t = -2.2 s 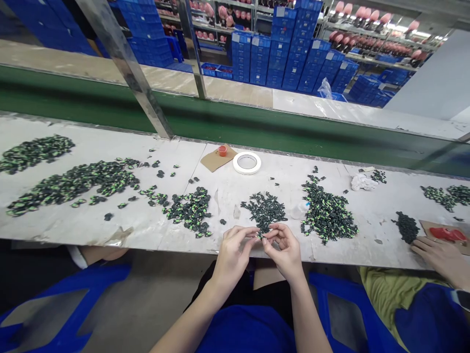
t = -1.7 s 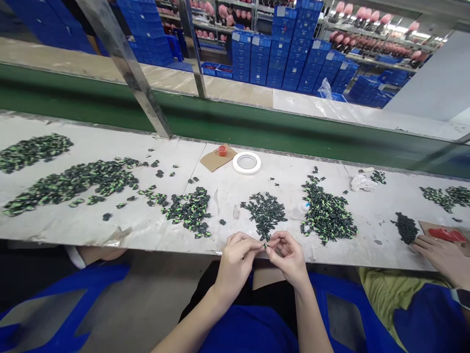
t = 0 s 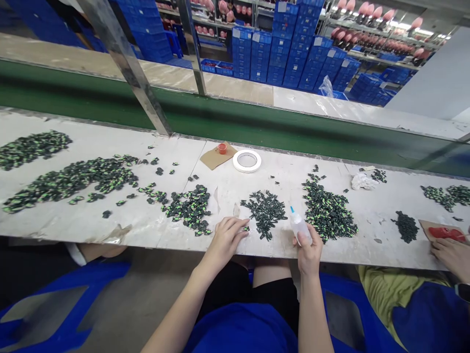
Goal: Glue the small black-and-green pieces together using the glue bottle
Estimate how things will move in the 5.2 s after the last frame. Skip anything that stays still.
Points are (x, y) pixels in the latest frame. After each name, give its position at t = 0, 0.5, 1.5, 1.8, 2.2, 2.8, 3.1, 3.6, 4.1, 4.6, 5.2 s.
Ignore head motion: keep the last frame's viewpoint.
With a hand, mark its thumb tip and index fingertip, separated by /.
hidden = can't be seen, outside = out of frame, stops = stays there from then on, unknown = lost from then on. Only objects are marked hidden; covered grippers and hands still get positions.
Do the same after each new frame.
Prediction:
glue bottle with blue tip: (300, 227) (284, 231) (273, 236) (273, 236) (273, 236) (296, 226) (299, 217) stops
tiny black piece: hidden hidden hidden hidden hidden hidden hidden hidden (268, 227) (256, 229) hidden
left hand: (245, 231)/(251, 223) (245, 230)/(247, 228) (245, 230)/(247, 227) (245, 230)/(247, 227) (245, 230)/(247, 228) (245, 230)/(247, 228) (245, 231)/(248, 227) (245, 230)/(249, 230) (245, 229)/(251, 230) (246, 229)/(252, 228) (250, 232)/(256, 231)
right hand: (296, 230)/(295, 226) (282, 230)/(283, 232) (272, 232)/(273, 239) (271, 231)/(272, 239) (271, 231)/(273, 240) (294, 226)/(297, 228) (291, 218)/(308, 219) (264, 237)/(259, 237) (270, 225)/(263, 225) (258, 232)/(253, 230) (259, 235)/(255, 236)

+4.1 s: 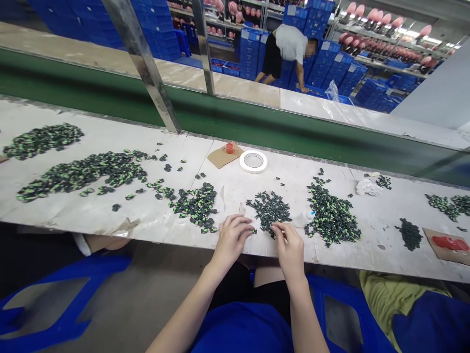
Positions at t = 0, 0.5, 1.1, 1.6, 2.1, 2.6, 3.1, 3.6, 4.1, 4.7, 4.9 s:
glue bottle with blue tip: (305, 219) (305, 219) (305, 219) (305, 219) (305, 219) (305, 219) (305, 217) (315, 234) (301, 239) (284, 240) (283, 240)
small black-and-green piece: (254, 231) (258, 231) (261, 232) (270, 235) (274, 243) hidden hidden hidden hidden hidden hidden
tiny black piece: (272, 228) (261, 230) hidden hidden hidden hidden hidden hidden hidden hidden hidden
left hand: (249, 229)/(255, 231) (250, 229)/(257, 229) (255, 233)/(261, 232) (265, 237)/(270, 233) (271, 245)/(273, 236) (261, 232)/(260, 221) (219, 190)/(217, 195) (249, 215)/(252, 217) (252, 240)/(256, 233) stops
right hand: (275, 227)/(268, 226) (263, 233)/(258, 231) (265, 235)/(260, 237) (274, 241)/(276, 225) (279, 248)/(280, 240) (314, 236)/(314, 232) (299, 220)/(304, 215) (308, 236)/(313, 233) (293, 240)/(296, 235) (279, 232)/(279, 238) (278, 232)/(277, 238)

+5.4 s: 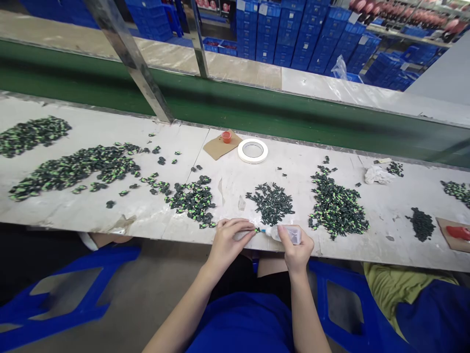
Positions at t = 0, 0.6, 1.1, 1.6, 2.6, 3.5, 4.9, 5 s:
glue bottle with blue tip: (284, 233) (285, 234) (319, 231) (309, 217) stops
small black-and-green piece: (258, 229) (258, 230) (258, 230) (257, 231) (269, 233) (274, 236) (308, 236) hidden
left hand: (253, 231)/(255, 229) (254, 231)/(254, 229) (254, 232)/(255, 229) (255, 234)/(256, 229) (265, 231)/(271, 231) (270, 237)/(275, 236) (258, 232)/(255, 211) (234, 216)/(232, 205)
right hand: (278, 226)/(278, 231) (279, 226)/(279, 233) (317, 228)/(318, 226) (299, 219)/(330, 212) (273, 231)/(270, 231) (277, 241)/(278, 221) (311, 242)/(311, 229) (338, 230)/(346, 220)

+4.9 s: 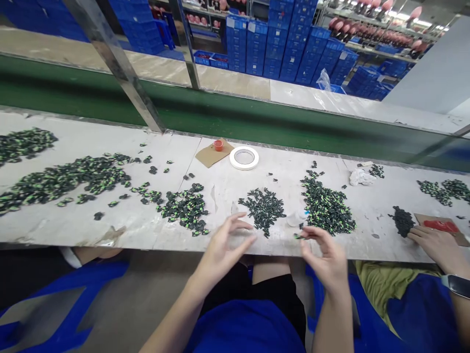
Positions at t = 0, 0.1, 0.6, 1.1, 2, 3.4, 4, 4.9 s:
glue bottle with blue tip: (298, 219) (298, 219) (298, 219) (302, 231) (272, 231) (297, 226) (300, 218) (300, 218)
left hand: (250, 235)/(247, 215) (227, 221)/(225, 210) (216, 210)/(218, 214) (246, 235)/(249, 233) (245, 233)/(245, 227) (246, 235)/(247, 226) (239, 203)/(244, 202) (244, 234)/(248, 229)
right hand: (301, 242)/(301, 230) (326, 230)/(332, 220) (291, 223)/(299, 217) (306, 234)/(302, 228) (272, 224)/(274, 237) (297, 226)/(300, 226) (292, 225)/(317, 220) (266, 234)/(264, 234)

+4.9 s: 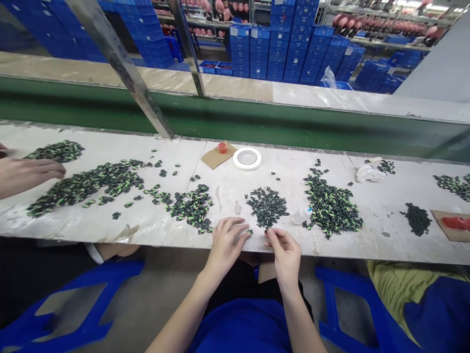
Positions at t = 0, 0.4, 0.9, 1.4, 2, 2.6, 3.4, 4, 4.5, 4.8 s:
glue bottle with blue tip: (302, 215) (302, 215) (302, 215) (302, 215) (302, 215) (302, 215) (310, 223) (276, 230) (272, 231) (272, 231)
small black-and-green piece: (250, 231) (255, 231) (260, 236) (265, 239) (267, 240) hidden hidden hidden hidden hidden
left hand: (247, 231)/(251, 227) (247, 231)/(253, 229) (255, 235)/(260, 235) (261, 241)/(266, 238) (266, 242)/(268, 241) (210, 204)/(213, 203) (242, 224)/(240, 225) (245, 231)/(245, 228) stops
right hand: (268, 231)/(266, 231) (260, 233)/(257, 231) (263, 236)/(260, 236) (268, 244)/(270, 220) (269, 245)/(268, 230) (331, 212)/(334, 201) (303, 226)/(311, 222) (274, 225)/(274, 234) (271, 226)/(273, 238) (271, 225)/(274, 239)

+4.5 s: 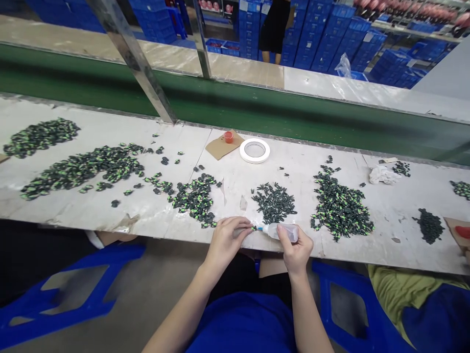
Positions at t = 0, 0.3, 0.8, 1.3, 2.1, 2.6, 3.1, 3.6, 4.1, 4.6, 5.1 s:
glue bottle with blue tip: (281, 231) (280, 232) (281, 231) (285, 231) (316, 217) (312, 214) stops
small black-and-green piece: (254, 227) (254, 228) (254, 227) (254, 228) (255, 227) (255, 227) (254, 227) (264, 232) (268, 233) (270, 237) (273, 241)
left hand: (251, 228)/(251, 226) (251, 228)/(251, 226) (251, 228)/(251, 226) (250, 228)/(251, 227) (253, 191)/(253, 192) (259, 219)/(265, 221) (253, 229)/(257, 225) (256, 231)/(262, 231) (265, 236)/(267, 234) (264, 240)/(271, 236) (267, 243)/(274, 241)
right hand: (279, 226)/(280, 238) (279, 225)/(281, 239) (281, 225)/(282, 238) (285, 225)/(284, 235) (304, 210)/(325, 207) (276, 236)/(283, 226) (273, 233)/(271, 230) (268, 233)/(265, 231) (270, 238)/(268, 240) (271, 242)/(274, 227) (273, 244)/(282, 242)

